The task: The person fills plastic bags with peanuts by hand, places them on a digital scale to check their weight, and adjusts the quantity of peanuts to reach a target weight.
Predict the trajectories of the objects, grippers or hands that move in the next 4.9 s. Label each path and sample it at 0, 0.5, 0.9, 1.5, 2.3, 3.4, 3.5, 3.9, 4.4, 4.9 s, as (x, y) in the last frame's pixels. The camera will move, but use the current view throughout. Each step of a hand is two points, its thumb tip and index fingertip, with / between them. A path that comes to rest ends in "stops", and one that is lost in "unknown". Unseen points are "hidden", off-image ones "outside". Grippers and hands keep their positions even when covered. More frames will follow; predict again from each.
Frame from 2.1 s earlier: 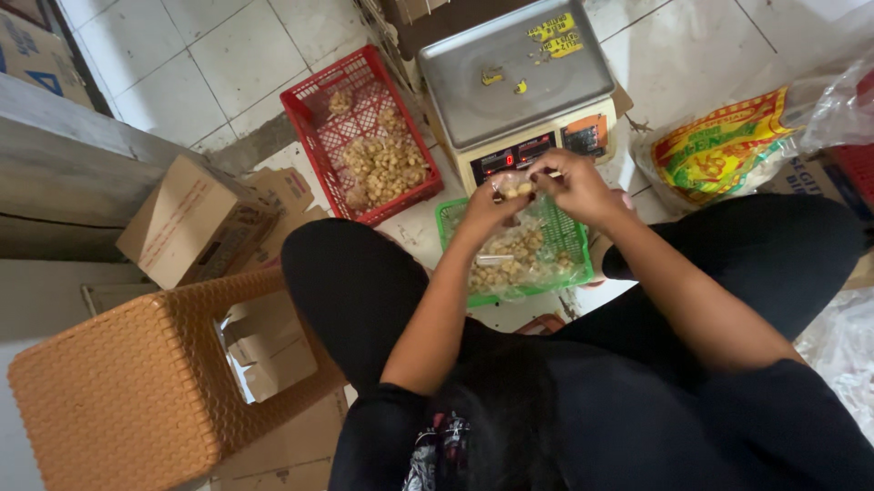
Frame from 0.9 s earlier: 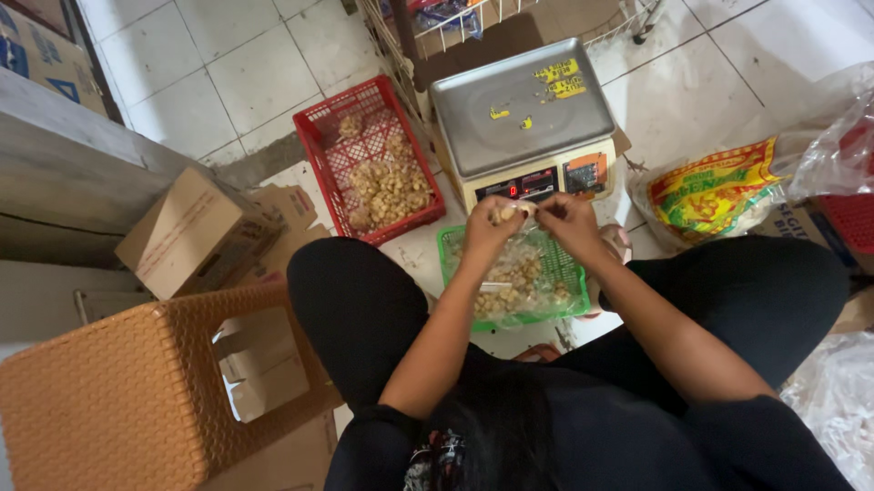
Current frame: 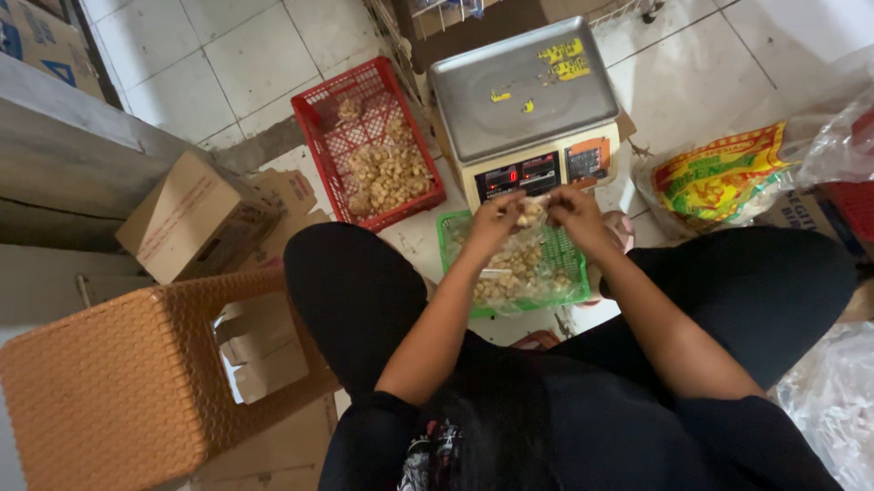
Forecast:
small clear plastic bag of peanuts: (531, 213) (526, 212) (528, 214) (525, 214) (532, 209) (490, 197) (492, 203) (504, 136) (520, 102) (520, 102)
left hand: (520, 211)/(524, 197) (518, 204)/(518, 202) (524, 210)/(524, 207) (515, 207)/(518, 204) (519, 221)/(512, 189) (484, 194)/(480, 177) (488, 196)/(483, 180) (480, 193)/(474, 176) (486, 203)/(486, 194) (503, 178)/(500, 169)
right hand: (550, 213)/(547, 205) (539, 218)/(540, 209) (545, 208)/(550, 209) (547, 204)/(544, 196) (551, 197)/(551, 190) (530, 237)/(542, 216) (509, 228)/(512, 191) (514, 128)/(513, 124) (543, 142)/(540, 137) (567, 156)/(560, 147)

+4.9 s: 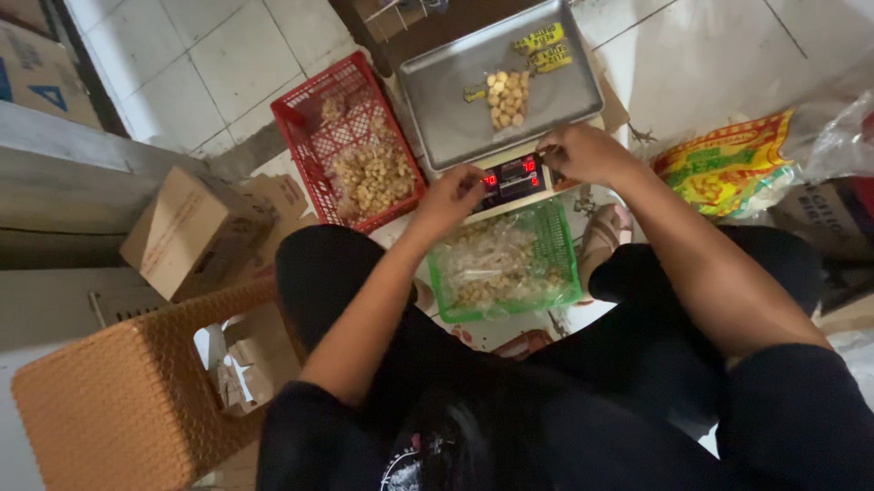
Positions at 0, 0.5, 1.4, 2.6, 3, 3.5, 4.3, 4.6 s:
small clear plastic bag of peanuts: (507, 98) (507, 98) (507, 98) (507, 98) (500, 98) (491, 149) (487, 179) (490, 180)
left hand: (481, 189)/(478, 178) (457, 164)/(446, 148) (471, 175)/(455, 152) (472, 184)/(462, 161) (473, 184)/(463, 160) (484, 175)/(468, 145) (480, 164)/(478, 169) (468, 177)/(461, 175)
right hand: (549, 160)/(541, 149) (516, 152)/(507, 98) (512, 142)/(503, 120) (524, 148)/(521, 124) (504, 152)/(507, 124) (496, 138)/(498, 132) (498, 162)/(498, 160) (505, 161)/(505, 157)

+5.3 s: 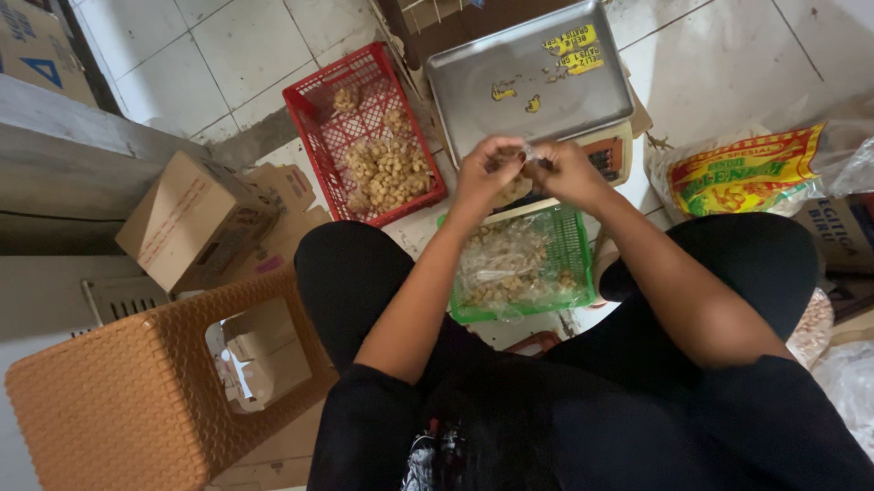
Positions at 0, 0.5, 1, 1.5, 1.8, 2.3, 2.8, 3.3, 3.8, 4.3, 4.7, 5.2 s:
small clear plastic bag of peanuts: (516, 181) (531, 184) (521, 201) (506, 215) (512, 200) (524, 182) (541, 211) (511, 178) (515, 178) (519, 182) (524, 189) (521, 190)
left hand: (522, 163)/(520, 143) (537, 182)/(538, 186) (531, 186)/(534, 197) (513, 208)/(514, 211) (521, 205)/(518, 200) (503, 173)/(495, 166) (510, 183)/(514, 172) (505, 159)/(499, 152) (503, 167)/(503, 158) (514, 176)/(508, 166) (521, 176)/(515, 170) (513, 164)/(512, 167)
right hand: (524, 168)/(519, 169) (574, 112)/(570, 104) (551, 127)/(546, 122) (529, 195)/(530, 194) (534, 184)/(529, 197) (530, 156)/(530, 168) (525, 178)/(518, 184) (520, 164)/(522, 166) (513, 186)/(514, 172) (524, 170)/(522, 163) (527, 171)/(528, 172) (533, 174)/(526, 165)

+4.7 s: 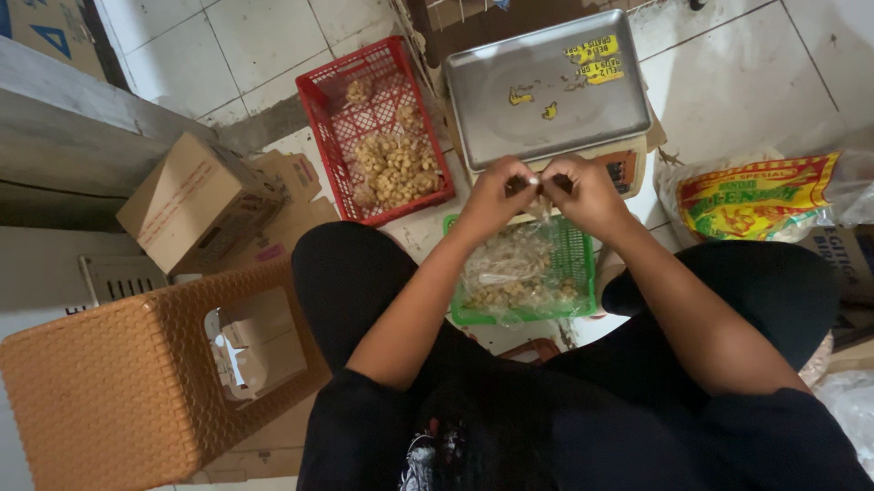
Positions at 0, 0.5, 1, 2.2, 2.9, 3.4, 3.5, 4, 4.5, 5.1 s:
small clear plastic bag of peanuts: (538, 202) (534, 201) (539, 194) (554, 185) (543, 209) (542, 191) (541, 191) (533, 193) (538, 213) (552, 211)
left hand: (535, 188)/(530, 181) (527, 175)/(526, 177) (529, 183)/(529, 175) (540, 180)/(539, 164) (528, 183)/(530, 183) (526, 175)/(529, 179) (525, 174)/(528, 178) (530, 174)/(526, 163) (546, 194)/(553, 177) (563, 184)/(568, 181)
right hand: (542, 183)/(543, 184) (547, 186)/(541, 177) (546, 180)/(543, 172) (553, 169)/(561, 166) (548, 191)/(536, 181) (538, 183)/(542, 177) (535, 182)/(541, 175) (536, 182)/(534, 173) (555, 168)/(550, 167) (580, 143)/(575, 144)

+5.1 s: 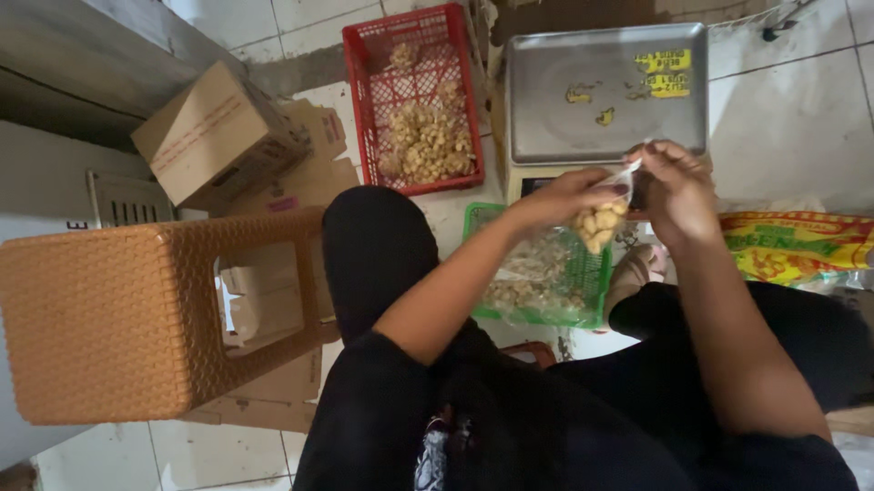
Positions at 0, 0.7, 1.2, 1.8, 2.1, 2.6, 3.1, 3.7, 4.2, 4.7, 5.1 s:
small clear plastic bag of peanuts: (601, 218) (496, 177) (460, 172) hidden hidden hidden hidden hidden hidden hidden hidden
small clear plastic bag of peanuts: hidden hidden hidden hidden hidden hidden (493, 241) (472, 223) (474, 200) (479, 206) (497, 228)
left hand: (620, 192)/(621, 189) (496, 173)/(499, 167) (472, 181)/(473, 172) (503, 282)/(509, 241) (512, 287)/(502, 267) (494, 262)/(494, 251) (494, 236)/(484, 248) (463, 222)/(453, 214) (465, 205)/(455, 201) (476, 204)/(464, 198) (496, 227)/(494, 211)
right hand: (649, 152)/(644, 152) (612, 193)/(600, 183) (580, 236)/(573, 230) (552, 287)/(546, 249) (528, 285)/(516, 257) (579, 282)/(581, 281) (558, 278)/(557, 252) (557, 276)/(560, 270) (482, 281)/(476, 252) (508, 270)/(514, 270) (563, 245)/(567, 250)

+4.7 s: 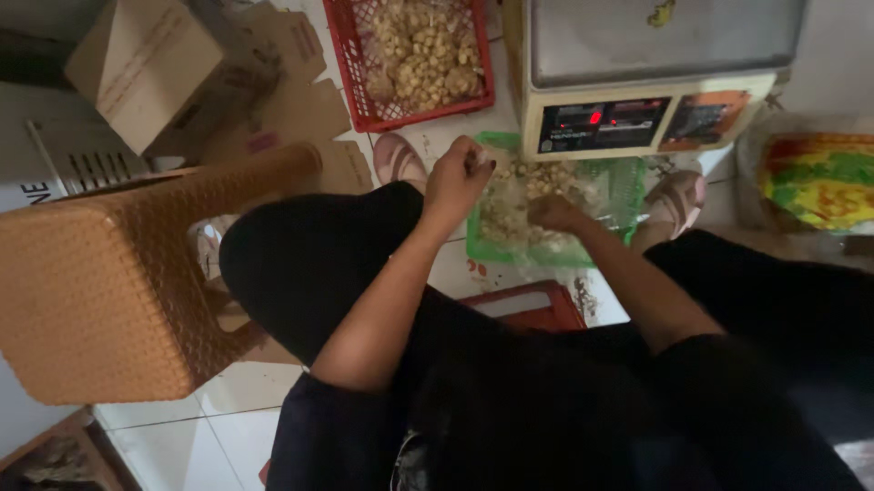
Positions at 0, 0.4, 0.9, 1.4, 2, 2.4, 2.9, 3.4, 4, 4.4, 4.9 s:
small clear plastic bag of peanuts: (497, 166) (516, 183) (583, 214) (601, 145) (650, 17) (677, 5) stops
small clear plastic bag of peanuts: hidden (571, 208) (656, 218) (735, 164) (674, 245) (658, 242) (639, 237) (651, 208) (628, 216) (619, 233) (619, 233)
left hand: (493, 161)/(476, 153) (515, 181)/(513, 159) (621, 217)/(637, 177) (599, 158)/(601, 156) outside (618, 105)/(621, 93) (633, 274)/(638, 227) (638, 221)/(654, 185) (643, 207)/(645, 196) (637, 223)/(632, 215) (598, 225)/(587, 215)
right hand: (525, 218)/(531, 217) (599, 209)/(603, 214) (737, 203)/(722, 187) (797, 143)/(794, 133) (664, 218)/(659, 204) (670, 252)/(663, 243) (656, 218)/(649, 216) (783, 164)/(753, 149) (690, 175)/(666, 177) (671, 220)/(667, 205) (668, 216)/(668, 207)

